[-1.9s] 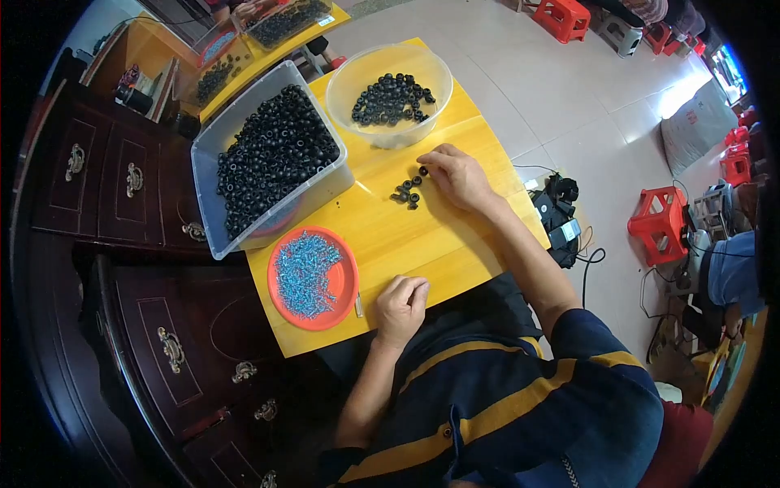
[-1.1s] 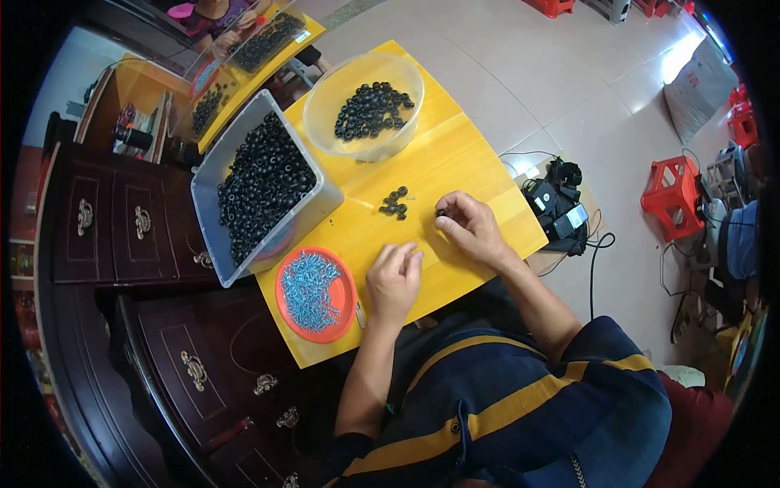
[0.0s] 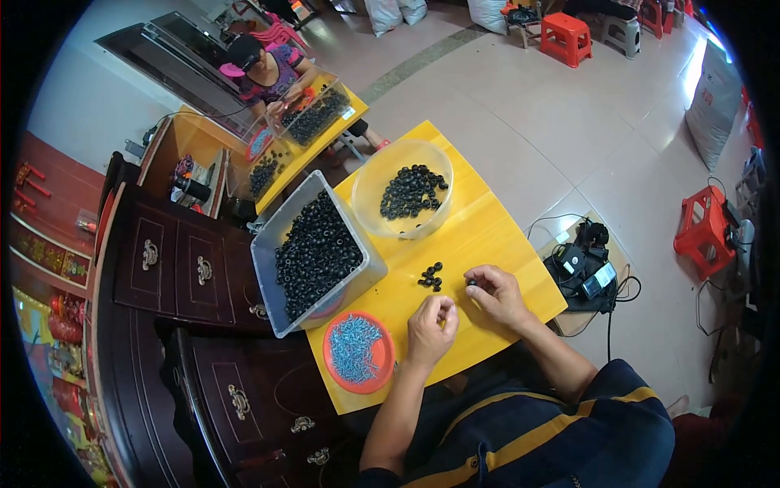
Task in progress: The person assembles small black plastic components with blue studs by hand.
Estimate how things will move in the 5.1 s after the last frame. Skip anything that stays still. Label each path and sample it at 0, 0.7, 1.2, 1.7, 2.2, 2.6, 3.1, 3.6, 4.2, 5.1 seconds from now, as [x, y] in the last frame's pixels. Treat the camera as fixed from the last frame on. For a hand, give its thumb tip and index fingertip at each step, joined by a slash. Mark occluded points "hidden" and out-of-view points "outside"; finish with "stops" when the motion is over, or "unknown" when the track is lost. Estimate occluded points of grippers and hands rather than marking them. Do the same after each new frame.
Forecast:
small black plastic ring: [470, 282] [476, 273] [458, 320] [452, 333] [447, 336] [445, 337] [453, 348] [460, 329] [459, 325] [442, 336]
left hand: [453, 308]/[450, 304] [451, 333]/[451, 328] [448, 332]/[446, 326] [446, 335]/[443, 332] [442, 340]/[439, 335] [440, 342]/[439, 335] [451, 347]/[451, 332] [435, 296]/[435, 286] [427, 315]/[424, 311] [436, 344]/[433, 339]
right hand: [469, 290]/[471, 278] [475, 277]/[474, 269] [460, 318]/[459, 313] [455, 329]/[451, 324] [453, 333]/[447, 330] [450, 331]/[444, 331] [459, 343]/[453, 343] [468, 325]/[454, 324] [466, 322]/[453, 320] [451, 330]/[443, 328]

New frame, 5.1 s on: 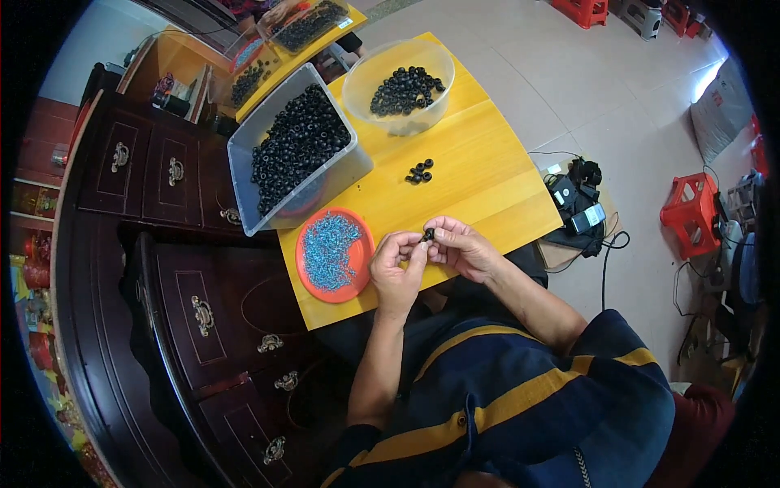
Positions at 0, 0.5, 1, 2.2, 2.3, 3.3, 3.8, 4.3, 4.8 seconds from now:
small black plastic ring: [429, 234] [429, 236] [426, 238] [431, 258] stops
left hand: [421, 244]/[419, 238] [425, 246]/[421, 241] [424, 248]/[419, 242] [435, 271]/[434, 245] [435, 272]/[435, 245] [437, 265]/[434, 243] stops
right hand: [439, 231]/[430, 228] [438, 233]/[429, 231] [435, 234]/[426, 232] [437, 249]/[433, 240] [437, 250]/[433, 241] [435, 251]/[441, 247] [432, 256]/[438, 247] [436, 247]/[422, 258] [440, 245]/[417, 256]

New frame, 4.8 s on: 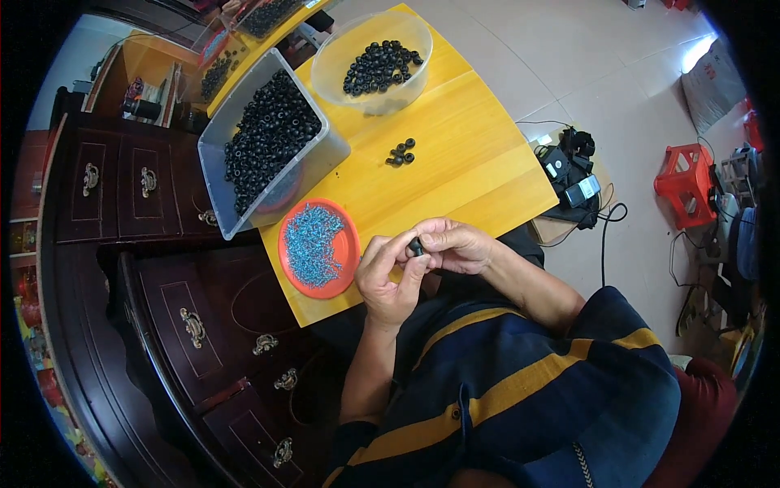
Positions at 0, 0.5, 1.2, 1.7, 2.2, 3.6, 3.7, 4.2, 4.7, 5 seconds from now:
small black plastic ring: [416, 246] [415, 254] [409, 253] [406, 243] [397, 239] [402, 240] [403, 240] [398, 238] [400, 242] [407, 253]
left hand: [423, 252]/[415, 230] [426, 258]/[418, 232] [418, 258]/[412, 233] [410, 252]/[399, 230] [390, 248]/[386, 235] [397, 248]/[391, 240] [398, 249]/[392, 241] [392, 250]/[385, 241] [398, 251]/[391, 242] [408, 265]/[401, 246]
right hand: [429, 234]/[405, 247] [424, 243]/[404, 253] [417, 242]/[397, 253] [415, 231]/[393, 242] [409, 238]/[389, 230] [411, 237]/[402, 229] [413, 236]/[402, 229] [409, 235]/[398, 230] [410, 239]/[400, 233] [416, 249]/[404, 242]

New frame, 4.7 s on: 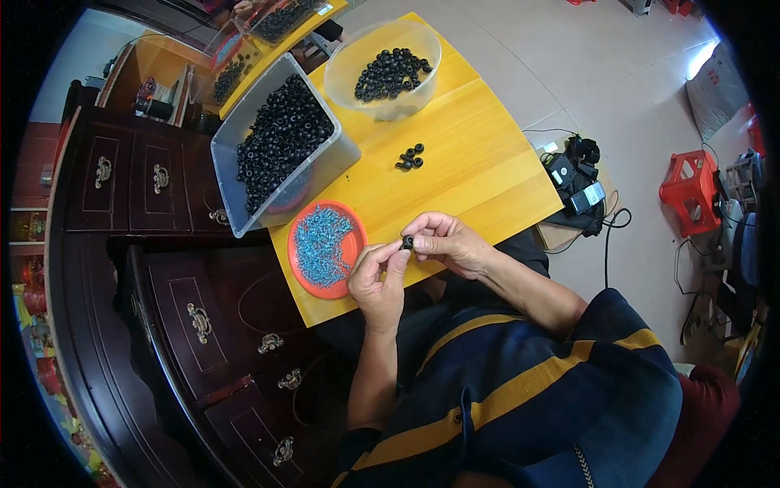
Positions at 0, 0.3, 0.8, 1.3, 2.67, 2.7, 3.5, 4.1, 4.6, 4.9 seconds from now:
small black plastic ring: [407, 243] [414, 254] [420, 259] [420, 258] [417, 259] [417, 261] [422, 262] [426, 248] [420, 233] [419, 241]
left hand: [405, 252]/[398, 243] [415, 265]/[408, 247] [427, 270]/[424, 245] [427, 268]/[419, 244] [424, 267]/[417, 244] [425, 267]/[418, 245] [434, 264]/[422, 244] [435, 251]/[427, 227] [428, 239]/[422, 217] [427, 246]/[421, 221]
right hand: [417, 240]/[408, 234] [423, 250]/[412, 243] [429, 259]/[415, 246] [428, 249]/[417, 245] [423, 251]/[408, 262] [423, 251]/[408, 262] [429, 254]/[419, 261] [436, 239]/[419, 248] [427, 223]/[416, 234] [423, 226]/[411, 238]

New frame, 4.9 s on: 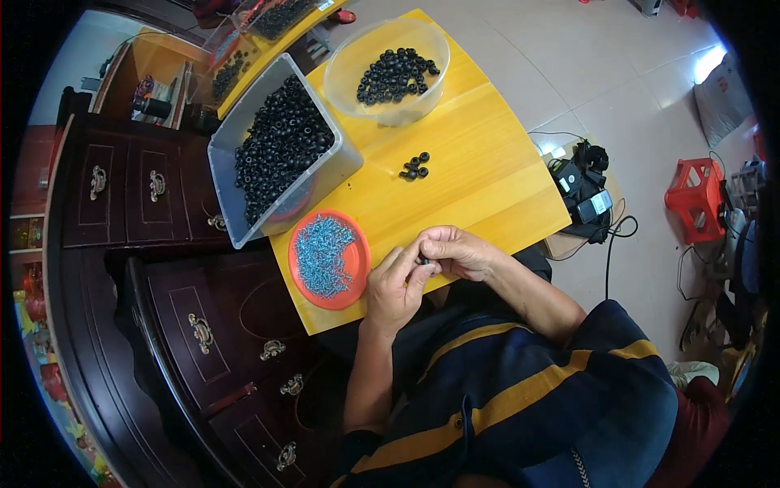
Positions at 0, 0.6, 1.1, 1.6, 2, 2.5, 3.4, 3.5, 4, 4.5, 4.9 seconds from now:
small black plastic ring: [423, 257] [418, 260] [416, 264] [413, 258] [415, 256] [412, 259] [421, 283] [420, 282] [418, 288] [416, 285] [415, 282]
left hand: [431, 263]/[425, 237] [416, 268]/[407, 263] [414, 270]/[408, 272] [408, 262]/[400, 262] [409, 265]/[405, 259] [408, 269]/[400, 265] [431, 294]/[420, 268] [430, 292]/[419, 268] [432, 297]/[419, 275] [432, 297]/[424, 273] [425, 286]/[414, 267]
right hand: [427, 242]/[414, 253] [428, 257]/[413, 251] [424, 264]/[411, 255] [420, 264]/[409, 252] [422, 258]/[410, 246] [418, 258]/[404, 249] [427, 278]/[423, 265] [424, 278]/[421, 265] [421, 288]/[423, 274] [422, 290]/[418, 272] [421, 276]/[423, 287]

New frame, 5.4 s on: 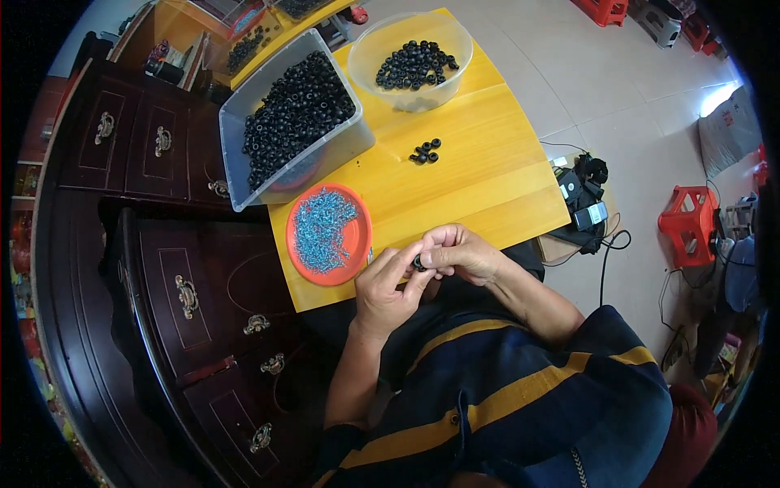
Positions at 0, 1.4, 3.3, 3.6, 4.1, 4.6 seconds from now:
small black plastic ring: [419, 262] [420, 247] [427, 82] hidden hidden hidden
left hand: [429, 267]/[422, 241] [423, 254]/[417, 231] [460, 335]/[467, 310] outside [429, 478]/[429, 473] [344, 256]/[339, 246]
right hand: [423, 257]/[426, 263] [424, 239]/[424, 246] [434, 89]/[438, 89] [442, 89]/[441, 80] [436, 153]/[427, 144] [442, 157]/[429, 148]

